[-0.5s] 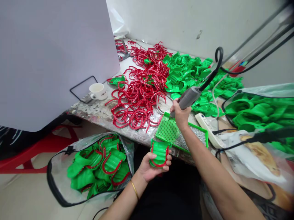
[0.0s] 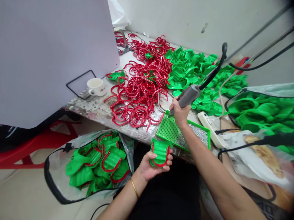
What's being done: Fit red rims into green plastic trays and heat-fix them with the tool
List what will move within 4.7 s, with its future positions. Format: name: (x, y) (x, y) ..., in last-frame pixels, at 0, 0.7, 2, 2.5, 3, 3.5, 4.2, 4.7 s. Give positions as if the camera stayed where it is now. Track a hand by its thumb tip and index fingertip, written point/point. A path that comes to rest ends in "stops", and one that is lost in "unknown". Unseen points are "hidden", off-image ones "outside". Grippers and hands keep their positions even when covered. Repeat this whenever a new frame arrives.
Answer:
gray electric screwdriver tool: (187, 98) (207, 121) (205, 183) (194, 99) (184, 98) (183, 100) (183, 130) (180, 132)
left hand: (157, 156)/(171, 152) (157, 157)/(171, 151) (157, 156)/(167, 149) (157, 156)/(171, 152) (157, 157)/(172, 152) (155, 155)/(171, 151) (156, 156)/(167, 152) (156, 156)/(164, 151)
right hand: (174, 99)/(174, 100) (181, 115)/(184, 116) (170, 164)/(174, 165) (177, 98)/(178, 99) (171, 99)/(171, 100) (171, 99)/(172, 100) (161, 128)/(163, 128) (158, 130)/(161, 129)

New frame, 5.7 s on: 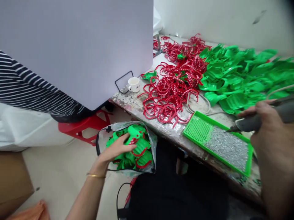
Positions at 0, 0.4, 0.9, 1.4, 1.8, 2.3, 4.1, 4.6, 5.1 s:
gray electric screwdriver tool: (266, 118) outside outside outside stops
green plastic tray with red rim: (135, 134) (123, 142) stops
green plastic tray: hidden hidden hidden (210, 102) (185, 141) (164, 141) (174, 133) (172, 134) (174, 134)
left hand: (136, 145)/(133, 135) (130, 129)/(126, 124) (234, 97)/(229, 94) (206, 99)/(207, 101) (180, 137)/(189, 135) (161, 136)/(171, 138) (170, 129)/(182, 133) (171, 131)/(183, 135) (167, 128)/(182, 132)
right hand: (259, 105)/(263, 104) (268, 107)/(277, 100) (270, 112)/(274, 107) (247, 127)/(265, 115) (191, 136)/(191, 130) (182, 121)/(182, 123) unknown

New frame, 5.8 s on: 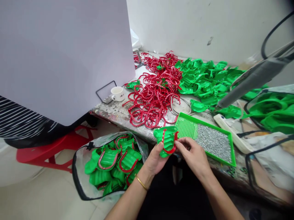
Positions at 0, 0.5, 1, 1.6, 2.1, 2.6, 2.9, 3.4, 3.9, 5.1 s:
gray electric screwdriver tool: (248, 82) (248, 82) (248, 82) (248, 82) (248, 82) (248, 82) (248, 82) (241, 87) (216, 94) (205, 100)
green plastic tray: (166, 140) (167, 142) (166, 143) (168, 143) (169, 147) (174, 150) (174, 150) (180, 153) (181, 152) (180, 151)
red U-shaped rim: (170, 152) (172, 156) (170, 156) (172, 155) (171, 161) (175, 162) (174, 162) (180, 166) (181, 163) (180, 162)
left hand: (163, 142)/(172, 137) (158, 144)/(174, 139) (171, 155)/(175, 140) (176, 157)/(175, 141) (167, 152)/(179, 143) (170, 152)/(181, 145) (171, 151)/(182, 147) (175, 153)/(190, 152) stops
right hand: (177, 142)/(178, 144) (178, 143)/(177, 145) (176, 144)/(177, 146) (177, 146)/(178, 147) (180, 148)/(184, 142) (183, 151)/(187, 144) (201, 140)/(207, 134) (223, 89)/(223, 84) (197, 95)/(199, 95) (189, 99)/(190, 101)

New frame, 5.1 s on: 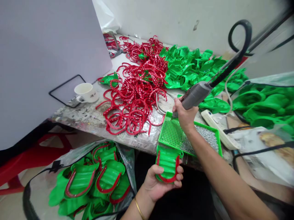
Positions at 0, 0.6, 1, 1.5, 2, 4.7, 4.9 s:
gray electric screwdriver tool: (194, 98) hidden hidden (250, 173) (257, 171) hidden hidden
left hand: (163, 171)/(181, 163) (164, 171)/(181, 162) (164, 170)/(182, 162) (164, 170)/(181, 162) (163, 170)/(180, 162) (166, 171)/(175, 162) (165, 170)/(175, 161)
right hand: (176, 99)/(177, 100) (195, 117)/(197, 117) (196, 141)/(199, 139) (193, 143)/(196, 145) (194, 144)/(198, 144) (182, 174)/(186, 177) (184, 179)/(187, 182)

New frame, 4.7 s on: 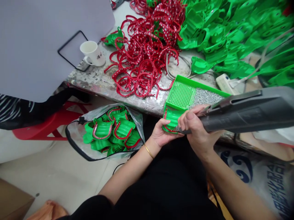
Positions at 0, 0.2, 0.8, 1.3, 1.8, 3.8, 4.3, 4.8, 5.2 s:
gray electric screwdriver tool: (239, 114) (241, 119) (289, 39) (213, 44) (212, 48) (217, 75) (246, 53) (284, 25) outside
green plastic tray: (173, 119) (173, 120) (175, 118) (174, 117) (174, 115) (170, 121) (112, 149) (107, 155) (107, 155)
red U-shaped rim: (171, 130) (171, 131) (175, 129) (175, 125) (174, 124) (168, 134) (107, 161) (97, 162) (97, 162)
left hand: (170, 123)/(179, 117) (170, 122)/(179, 117) (171, 122)/(186, 118) (169, 122)/(185, 118) (168, 121)/(185, 118) (169, 128)/(180, 122) (110, 154)/(112, 153) unknown
right hand: (186, 113)/(189, 116) (187, 116)/(190, 118) (219, 53)/(220, 54) (194, 46)/(194, 50) (193, 49)/(194, 53) (179, 79)/(185, 80) unknown

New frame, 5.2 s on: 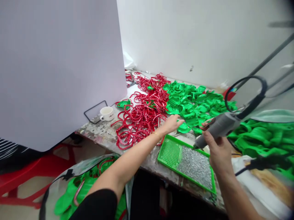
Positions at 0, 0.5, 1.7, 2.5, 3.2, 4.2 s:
gray electric screwdriver tool: (218, 128) (219, 129) (214, 118) stops
green plastic tray: hidden (174, 108) (150, 186) (138, 165) (147, 170) (169, 183)
red U-shaped rim: hidden hidden (156, 114) (164, 120) (148, 175) (175, 199)
left hand: (184, 122)/(182, 119) (186, 113)/(184, 112) (144, 184)/(158, 190) (136, 165)/(145, 161) (139, 167)/(155, 164) (169, 199)/(179, 180)
right hand: (204, 132)/(207, 124) (207, 137)/(210, 131) (155, 116)/(156, 113) (160, 122)/(160, 122) (155, 179)/(150, 173) (180, 182)/(178, 179)

